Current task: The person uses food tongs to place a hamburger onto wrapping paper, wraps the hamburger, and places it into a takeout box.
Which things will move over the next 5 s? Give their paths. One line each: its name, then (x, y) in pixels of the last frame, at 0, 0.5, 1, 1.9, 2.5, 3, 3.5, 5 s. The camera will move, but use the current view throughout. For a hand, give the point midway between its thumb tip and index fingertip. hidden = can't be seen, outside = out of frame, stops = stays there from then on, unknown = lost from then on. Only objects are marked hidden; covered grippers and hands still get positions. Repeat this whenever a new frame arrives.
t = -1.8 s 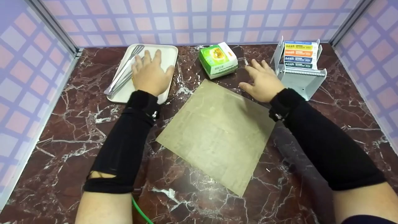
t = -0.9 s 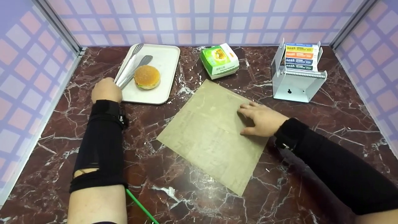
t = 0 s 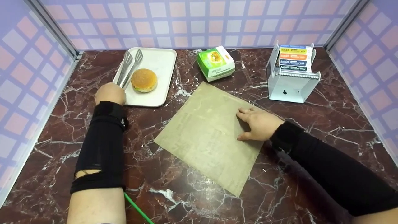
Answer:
metal food tongs: (125, 75) (118, 55) (211, 60) (168, 86) (163, 87) (164, 88) (164, 89) (156, 80)
hamburger: (144, 80) (144, 80) (144, 80) (144, 80) (144, 80) (144, 80) (137, 76) (137, 73)
left hand: (117, 90) (119, 79) (203, 94) (140, 107) stops
right hand: (236, 122) (228, 105) (197, 81) (175, 92) (170, 94) (170, 98) (169, 97) (159, 83)

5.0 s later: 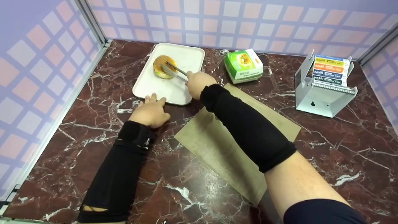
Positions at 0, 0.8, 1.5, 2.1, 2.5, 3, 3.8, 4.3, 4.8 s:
metal food tongs: (183, 76) (181, 72) (181, 69) (181, 67) (185, 67) (205, 74) (278, 144) (265, 98) (229, 84)
hamburger: (165, 67) (165, 64) (166, 60) (167, 58) (169, 54) (180, 61) (244, 126) stops
left hand: (164, 104) (164, 103) (163, 104) (164, 104) (164, 103) (163, 103) (164, 103) (214, 96) (231, 90)
right hand: (185, 80) (183, 70) (182, 70) (184, 68) (188, 68) (208, 76) (287, 146) (257, 100) (224, 92)

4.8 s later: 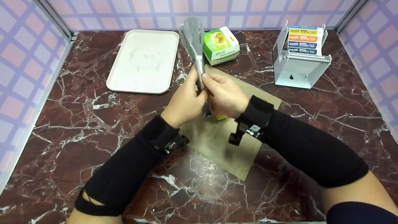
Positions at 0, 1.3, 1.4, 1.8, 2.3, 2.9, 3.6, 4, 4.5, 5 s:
metal food tongs: (199, 65) (136, 70) (137, 69) (136, 73) stops
brown wrapping paper: (219, 126) (219, 126) (219, 126) (220, 123) (220, 123) (218, 121) (221, 127) (221, 126) (220, 127) (221, 112)
left hand: (204, 72) (133, 76) (137, 71) (187, 107) (191, 106) (190, 103) (218, 115) (219, 111) (219, 113) (217, 103)
right hand: (198, 75) (244, 94) (243, 96) (249, 110) (235, 77) (225, 72) (233, 104) (228, 154) (225, 151) (235, 110)

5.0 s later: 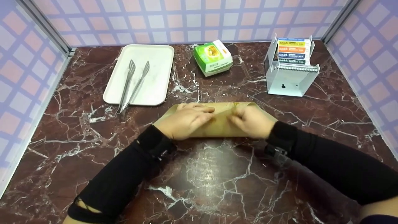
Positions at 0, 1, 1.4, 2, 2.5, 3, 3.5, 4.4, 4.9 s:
brown wrapping paper: (217, 121) (213, 119) (210, 121) (209, 120) (209, 119) (209, 118) (208, 118) (206, 116) (218, 114)
left hand: (212, 113) (209, 96) (207, 103) (167, 119) (172, 106) (183, 102) (173, 103) (198, 98) (205, 94)
right hand: (230, 120) (212, 112) (207, 114) (205, 115) (205, 114) (200, 110) (194, 107) (201, 112) (198, 112)

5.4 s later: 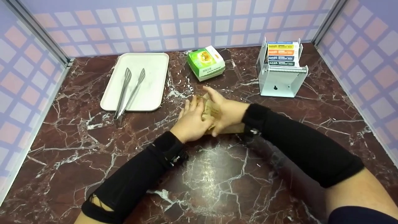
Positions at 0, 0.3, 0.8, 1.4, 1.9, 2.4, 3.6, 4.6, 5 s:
brown wrapping paper: (213, 117) (214, 120) (221, 120) (225, 118) (226, 119) (223, 118) (204, 119) stops
left hand: (206, 104) (211, 109) (212, 116) (212, 117) (212, 117) (214, 114) (193, 102) stops
right hand: (203, 111) (208, 113) (223, 109) (241, 110) (251, 90) (234, 110) (203, 116) (201, 112) (200, 115)

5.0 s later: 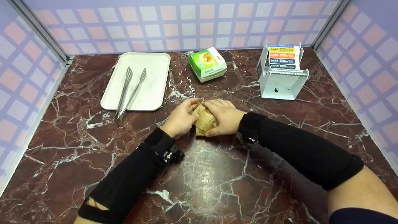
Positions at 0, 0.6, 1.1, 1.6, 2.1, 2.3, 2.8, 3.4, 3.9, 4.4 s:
left hand: (197, 105) (210, 113) stops
right hand: (202, 116) (206, 117) (246, 86) (284, 78) (283, 76) (285, 77) (284, 80) (289, 84) (294, 72) (294, 65)

